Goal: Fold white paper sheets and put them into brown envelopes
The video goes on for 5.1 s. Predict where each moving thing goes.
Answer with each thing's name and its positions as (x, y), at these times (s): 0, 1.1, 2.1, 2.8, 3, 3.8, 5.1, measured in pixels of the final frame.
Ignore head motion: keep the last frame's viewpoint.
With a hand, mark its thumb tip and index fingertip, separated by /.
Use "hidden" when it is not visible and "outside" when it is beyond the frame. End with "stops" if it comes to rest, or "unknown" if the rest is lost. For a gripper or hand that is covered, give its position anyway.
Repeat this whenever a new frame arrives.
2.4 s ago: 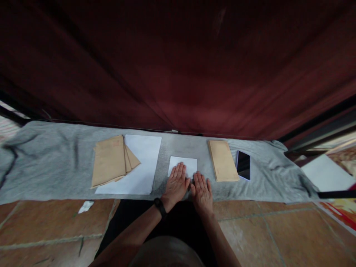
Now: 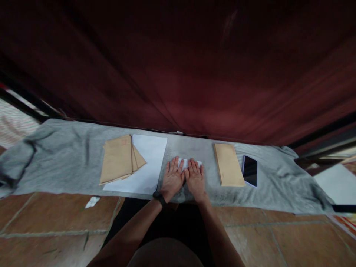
left hand: (183, 172)/(183, 161) (184, 172)/(180, 160) (193, 188)/(195, 177) (202, 175)/(204, 167) (204, 174)/(203, 164) (194, 175)/(192, 163) (186, 186)/(182, 170)
right hand: (186, 171)/(187, 162) (193, 180)/(194, 168) (198, 190)/(196, 180) (199, 191)/(197, 182) (199, 191)/(197, 182) (200, 191)/(197, 181) (192, 183)/(196, 171)

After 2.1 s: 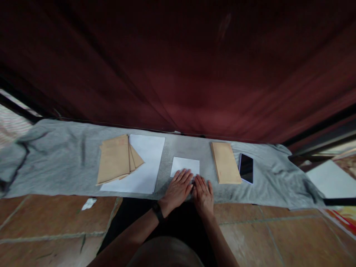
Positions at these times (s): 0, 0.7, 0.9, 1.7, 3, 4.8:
left hand: (191, 186)/(193, 176) (200, 174)/(201, 165) (202, 173)/(201, 163) (192, 174)/(190, 162) (184, 184)/(180, 169) (176, 168)/(173, 161)
right hand: (196, 188)/(194, 178) (197, 189)/(195, 180) (197, 189)/(195, 180) (198, 189)/(195, 179) (190, 182)/(194, 170) (191, 174)/(194, 164)

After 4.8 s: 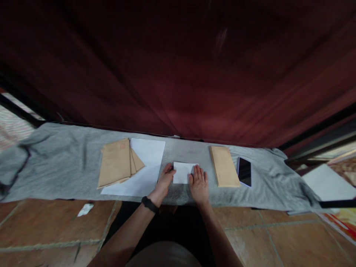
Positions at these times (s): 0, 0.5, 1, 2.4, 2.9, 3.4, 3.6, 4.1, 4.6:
folded white paper: (186, 174) (192, 164) (192, 170) (187, 170) stops
left hand: (176, 171)/(174, 165) (180, 166)/(182, 165) unknown
right hand: (191, 177)/(194, 167) (195, 176)/(193, 168) (198, 176)/(196, 174) (201, 179)/(201, 179) (190, 182)/(190, 172) (191, 185)/(194, 174) (193, 186)/(197, 175) (188, 185)/(188, 173) (194, 192)/(195, 178)

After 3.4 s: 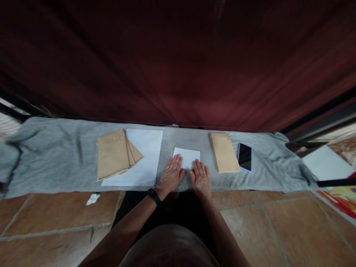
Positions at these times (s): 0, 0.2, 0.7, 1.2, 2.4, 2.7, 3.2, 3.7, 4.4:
left hand: (183, 172)/(183, 159) (181, 171)/(180, 159) (178, 172)/(180, 159) (182, 170)/(182, 159) (184, 162)/(184, 152) (185, 163)/(186, 153) (191, 162)/(196, 154) (188, 160)/(190, 150) (181, 163)/(180, 152)
right hand: (191, 173)/(194, 162) (193, 173)/(197, 163) (187, 173)/(187, 161) (194, 179)/(195, 166) (192, 162)/(196, 153) (194, 161)/(197, 153) (195, 161)/(197, 154) (196, 161)/(197, 153) (191, 161)/(191, 153)

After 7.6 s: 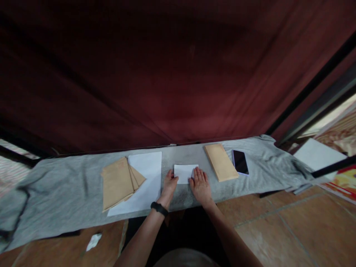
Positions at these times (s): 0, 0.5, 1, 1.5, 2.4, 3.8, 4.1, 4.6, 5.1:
folded white paper: (186, 174) (187, 163) (189, 171) (188, 174) (192, 171) stops
left hand: (177, 177)/(176, 168) (175, 170)/(178, 169) (183, 177)/(180, 169) (178, 173)/(173, 160) (192, 190)/(192, 178) (191, 189)/(186, 177) (195, 179)/(193, 170) (187, 176)/(182, 166) (185, 177)/(181, 167)
right hand: (191, 180)/(194, 170) (193, 176)/(190, 169) (194, 174)/(192, 173) (198, 176)/(199, 180) (202, 175)/(202, 180) (196, 186)/(198, 174) (197, 185)/(197, 174) (197, 185)/(197, 174) (187, 175)/(187, 168)

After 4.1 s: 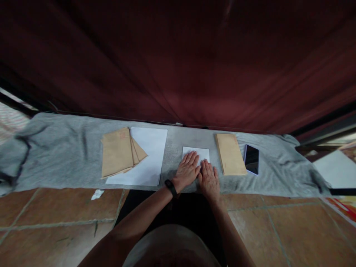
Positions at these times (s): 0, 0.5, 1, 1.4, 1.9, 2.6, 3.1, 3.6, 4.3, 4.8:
left hand: (199, 167)/(199, 157) (190, 162)/(187, 150) (188, 162)/(186, 151) (188, 162)/(187, 151) (189, 162)/(187, 151) (196, 166)/(197, 156) (196, 172)/(195, 159) (194, 171)/(195, 159) (189, 176)/(188, 163) (188, 177)/(189, 168)
right hand: (200, 174)/(202, 162) (199, 173)/(202, 162) (191, 161)/(192, 153) (192, 160)/(192, 152) (199, 160)/(203, 151) (199, 160)/(204, 151) (199, 160)/(204, 151) (195, 168)/(195, 159) (203, 172)/(207, 162) (197, 177)/(198, 166)

